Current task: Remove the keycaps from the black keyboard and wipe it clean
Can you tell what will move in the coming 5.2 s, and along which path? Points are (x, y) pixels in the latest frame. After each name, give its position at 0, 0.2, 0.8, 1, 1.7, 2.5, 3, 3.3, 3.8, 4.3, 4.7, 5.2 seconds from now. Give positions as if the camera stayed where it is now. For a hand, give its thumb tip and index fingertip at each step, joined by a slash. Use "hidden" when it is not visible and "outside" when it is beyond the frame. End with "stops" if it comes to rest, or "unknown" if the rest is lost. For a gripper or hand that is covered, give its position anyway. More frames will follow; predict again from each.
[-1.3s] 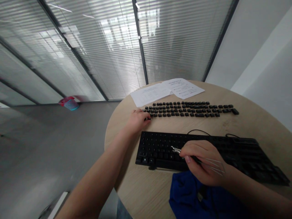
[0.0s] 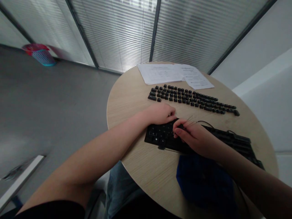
wire keycap puller with dark handle: (181, 127) (179, 127) (176, 136) (177, 134) (200, 131) (207, 127) (223, 138) (225, 139) (225, 136) (222, 137) (222, 136) (216, 132)
small black keycap: hidden hidden hidden hidden (176, 126) (176, 118) (157, 97) (163, 105) (164, 106) (161, 103) (160, 100) (164, 101)
left hand: (175, 117)/(170, 118) (175, 117)/(170, 118) (176, 117)/(171, 118) (175, 117)/(170, 119) (176, 109)/(178, 111) (177, 120)/(174, 117) (161, 99)/(166, 94) (164, 107)/(166, 106) (163, 107)/(165, 107) (161, 103)/(164, 103) (160, 102)/(162, 101) (161, 95)/(162, 96)
right hand: (174, 130)/(174, 134) (171, 131)/(172, 135) (168, 137)/(169, 141) (169, 135)/(169, 139) (193, 129)/(187, 130) (202, 126)/(195, 124) (215, 139)/(213, 136) (216, 138)/(213, 136) (215, 136)/(214, 134) (213, 135)/(210, 134) (213, 136)/(211, 134) (206, 131)/(204, 129)

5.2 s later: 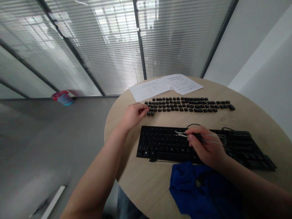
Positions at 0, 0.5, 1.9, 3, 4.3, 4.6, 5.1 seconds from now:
wire keycap puller with dark handle: (196, 136) (175, 142) (173, 140) (167, 155) (170, 142) (171, 139) (166, 150)
left hand: (148, 110)/(149, 110) (162, 125)/(161, 126) (165, 130)/(163, 131) (165, 130)/(164, 129) stops
right hand: (189, 136)/(184, 135) (170, 145)/(169, 143) (167, 142)/(167, 145) (159, 157)/(162, 159) (164, 145)/(165, 147) (165, 141)/(167, 144) (160, 151)/(163, 155)

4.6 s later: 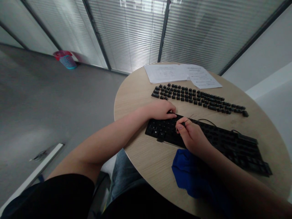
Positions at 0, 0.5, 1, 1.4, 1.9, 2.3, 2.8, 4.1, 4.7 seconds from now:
wire keycap puller with dark handle: (182, 124) (176, 133) (183, 129) (185, 131) (200, 125) (202, 124) (200, 128) (221, 123) (219, 119)
small black keycap: hidden hidden hidden (172, 132) (179, 121) (181, 120) (179, 119) (165, 93) (171, 105)
left hand: (175, 116)/(173, 116) (176, 116)/(174, 116) (176, 116)/(173, 116) (177, 116)/(174, 116) (178, 108)/(181, 108) (181, 124)/(184, 123) (182, 124)/(177, 121) (167, 96)/(168, 95) (169, 106)/(173, 108)
right hand: (177, 125)/(177, 128) (170, 133)/(171, 136) (176, 128)/(176, 133) (179, 131)/(178, 133) (195, 124)/(191, 123) (201, 123)/(193, 122) (196, 129)/(192, 126) (217, 121)/(209, 120) (214, 116)/(209, 117)

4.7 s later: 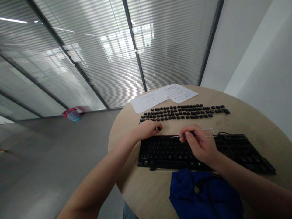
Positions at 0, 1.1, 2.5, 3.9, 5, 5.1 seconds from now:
wire keycap puller with dark handle: (189, 134) (187, 136) (188, 137) (176, 145) stops
small black keycap: (159, 129) (163, 128) (158, 124) hidden (157, 123) (157, 123)
left hand: (158, 130)/(162, 131) (162, 130)/(164, 129) (156, 125)/(160, 124) (167, 134)/(168, 135) (171, 136)/(171, 137) (171, 136)/(171, 137)
right hand: (185, 133)/(181, 136) (182, 135)/(178, 138) (181, 136)/(178, 139) (169, 151)/(171, 153) stops

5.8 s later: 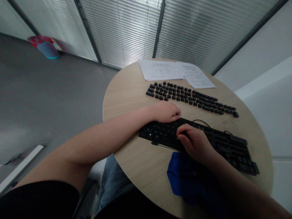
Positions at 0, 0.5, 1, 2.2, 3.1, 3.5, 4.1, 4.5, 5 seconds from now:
wire keycap puller with dark handle: (185, 133) (196, 131) (213, 124) (239, 126) (238, 126) (237, 126) (231, 125) stops
small black keycap: hidden (177, 131) (188, 122) (169, 100) (171, 104) stops
left hand: (179, 117)/(175, 119) (179, 117)/(177, 119) (185, 126)/(190, 126) (169, 101)/(172, 99) (171, 105)/(171, 104) (169, 96)/(168, 97) (167, 96)/(170, 96) (170, 96)/(170, 96) (172, 105)/(173, 106)
right hand: (177, 133)/(176, 138) (193, 128)/(189, 131) (216, 122)/(204, 124) (243, 125)/(233, 123) (238, 125)/(229, 123) (238, 125)/(230, 123) (232, 122)/(222, 122) (232, 123)/(223, 123) (232, 123)/(223, 124)

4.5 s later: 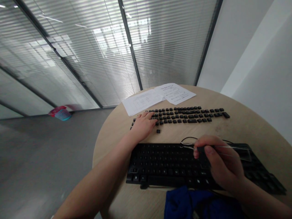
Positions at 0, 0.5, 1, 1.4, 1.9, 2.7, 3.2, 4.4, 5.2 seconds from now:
wire keycap puller with dark handle: (204, 149) (203, 150) (203, 151) (202, 152) (202, 152) (202, 152) (202, 153) (200, 153) (200, 153)
small black keycap: (158, 131) (158, 131) (157, 130) hidden hidden (154, 127) stops
left hand: (155, 123)/(156, 122) (158, 133)/(160, 133) (157, 132)/(159, 130) (159, 131)/(158, 131) (159, 132)/(157, 131) (155, 129)/(155, 129) (153, 129)/(154, 128) (149, 129)/(150, 129) (155, 130)/(155, 127)
right hand: (203, 146)/(195, 149) (202, 147)/(194, 151) (200, 147)/(193, 151) (200, 148)/(193, 152) (198, 148)/(193, 153) (198, 148)/(193, 153) (198, 149)/(192, 153) (196, 149)/(190, 153) (196, 149)/(190, 153)

